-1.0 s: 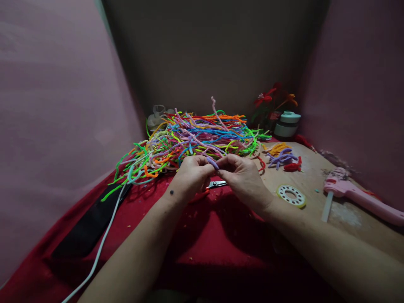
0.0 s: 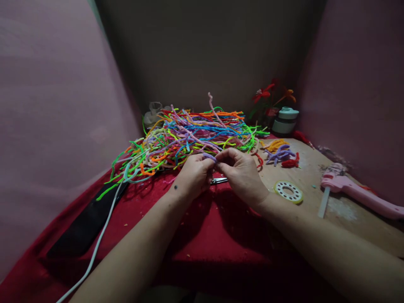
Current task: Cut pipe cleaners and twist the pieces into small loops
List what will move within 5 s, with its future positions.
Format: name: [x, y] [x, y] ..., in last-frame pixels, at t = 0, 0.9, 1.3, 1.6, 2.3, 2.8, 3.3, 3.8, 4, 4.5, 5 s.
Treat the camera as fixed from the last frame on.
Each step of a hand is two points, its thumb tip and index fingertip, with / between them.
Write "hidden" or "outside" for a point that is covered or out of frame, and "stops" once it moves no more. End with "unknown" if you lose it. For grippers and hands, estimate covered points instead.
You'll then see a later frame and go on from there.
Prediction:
left hand: [216, 166]/[213, 168] [211, 165]/[212, 166] [211, 166]/[213, 164] [213, 168]/[215, 168] [213, 160]/[208, 162] [215, 158]/[212, 167] [213, 162]/[214, 168] [211, 167]/[212, 166] [214, 166]/[212, 166] [216, 160]/[209, 165] [219, 162]/[218, 162]
right hand: [218, 164]/[214, 161] [213, 165]/[213, 165] [218, 164]/[216, 168] [218, 170]/[220, 175] [214, 161]/[215, 169] [215, 164]/[214, 168] [217, 166]/[215, 171] [217, 168]/[218, 169] [215, 169]/[215, 168] [207, 166]/[215, 173] [209, 170]/[215, 176]

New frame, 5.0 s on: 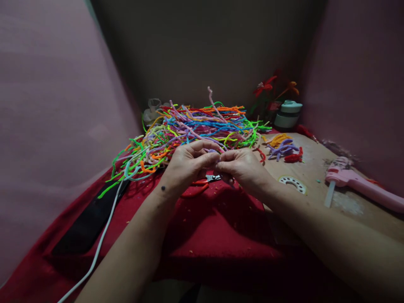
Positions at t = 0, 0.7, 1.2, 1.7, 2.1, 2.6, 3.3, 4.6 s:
purple pipe cleaner loop: [213, 153] [210, 164] [213, 164] [214, 160] [221, 150] [218, 152] [213, 166] [212, 155]
left hand: [221, 157]/[219, 157] [215, 168]/[211, 172] [215, 156]/[212, 162] [215, 152]/[212, 159] [214, 161]/[209, 165] [210, 149]/[212, 150] [213, 156]/[210, 160] [218, 161]/[220, 158]
right hand: [211, 166]/[216, 172] [209, 175]/[211, 181] [206, 169]/[218, 180] [206, 166]/[218, 175] [216, 156]/[222, 166] [213, 160]/[221, 170] [206, 173]/[218, 181] [212, 163]/[216, 172]

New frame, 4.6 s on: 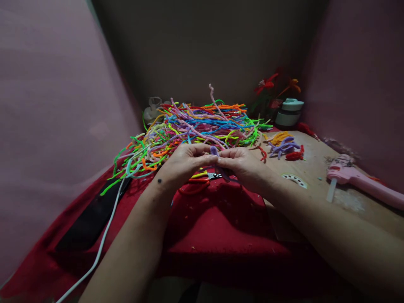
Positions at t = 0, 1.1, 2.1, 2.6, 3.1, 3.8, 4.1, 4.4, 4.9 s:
purple pipe cleaner loop: [214, 152] [214, 153] [214, 149] [217, 154] [216, 160] [214, 158] [212, 153] [212, 154] [221, 147]
left hand: [220, 158]/[221, 156] [215, 158]/[217, 161] [221, 154]/[214, 154] [222, 161]/[218, 160] [222, 151]/[219, 152] [216, 146]/[212, 150] [220, 152]/[213, 157] [223, 151]/[212, 158] [223, 159]/[216, 164]
right hand: [213, 161]/[218, 169] [223, 161]/[221, 165] [214, 164]/[217, 165] [214, 170]/[218, 172] [209, 166]/[217, 174] [214, 158]/[212, 161] [212, 159]/[214, 162] [213, 161]/[216, 163] [218, 153]/[225, 157]

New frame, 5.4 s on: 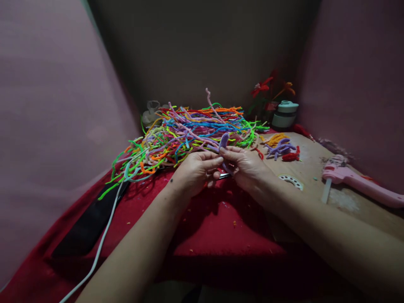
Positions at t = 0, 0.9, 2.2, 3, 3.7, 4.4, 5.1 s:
purple pipe cleaner loop: [223, 145] [221, 149] [221, 151] [211, 157] [210, 161] [214, 162] [214, 160]
left hand: [225, 161]/[221, 163] [220, 154]/[215, 159] [216, 159]/[216, 158] [215, 159]/[211, 161] [212, 167]/[208, 170] [213, 166]/[213, 166] [214, 164]/[212, 163]
right hand: [217, 149]/[222, 151] [217, 151]/[224, 158] [216, 157]/[220, 162] [210, 167]/[213, 171] [208, 169]/[211, 173] [211, 170]/[213, 173] [209, 169]/[215, 171]

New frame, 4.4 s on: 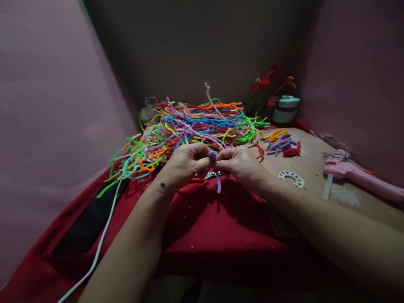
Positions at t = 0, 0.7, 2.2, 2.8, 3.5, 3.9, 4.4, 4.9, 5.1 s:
purple pipe cleaner loop: [213, 158] [214, 155] [214, 154] [215, 153] [225, 143] [224, 142] [222, 144] stops
left hand: [213, 162]/[213, 162] [214, 160]/[212, 159] [218, 158]/[217, 160] [216, 145]/[214, 150] [198, 146]/[196, 153] [227, 157]/[226, 162] [223, 153]/[219, 160] [219, 153]/[218, 161] [218, 153]/[218, 159]
right hand: [210, 166]/[213, 169] [209, 165]/[215, 167] [216, 168]/[219, 168] [213, 163]/[220, 164] [217, 148]/[220, 151] [217, 148]/[223, 152] [218, 146]/[217, 146] stops

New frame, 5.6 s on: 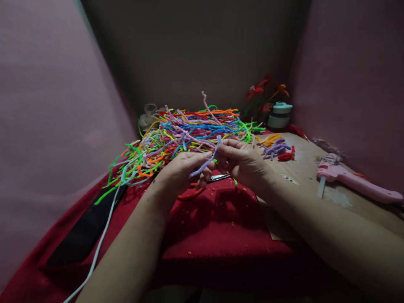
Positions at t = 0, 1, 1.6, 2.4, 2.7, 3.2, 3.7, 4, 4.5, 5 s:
left hand: [211, 155]/[213, 167] [213, 153]/[212, 153] [211, 155]/[214, 155] [210, 158]/[215, 161] [211, 159]/[216, 161] [211, 157]/[213, 160] [209, 151]/[212, 148] [207, 154]/[211, 151] [210, 158]/[211, 159] [210, 153]/[210, 150]
right hand: [217, 148]/[221, 152] [215, 148]/[218, 154] [216, 152]/[215, 155] [216, 153]/[218, 157] [217, 154]/[218, 157] [215, 155]/[215, 156] [218, 148]/[218, 150] [214, 156]/[215, 155] [212, 156]/[219, 160] [214, 161]/[218, 164]

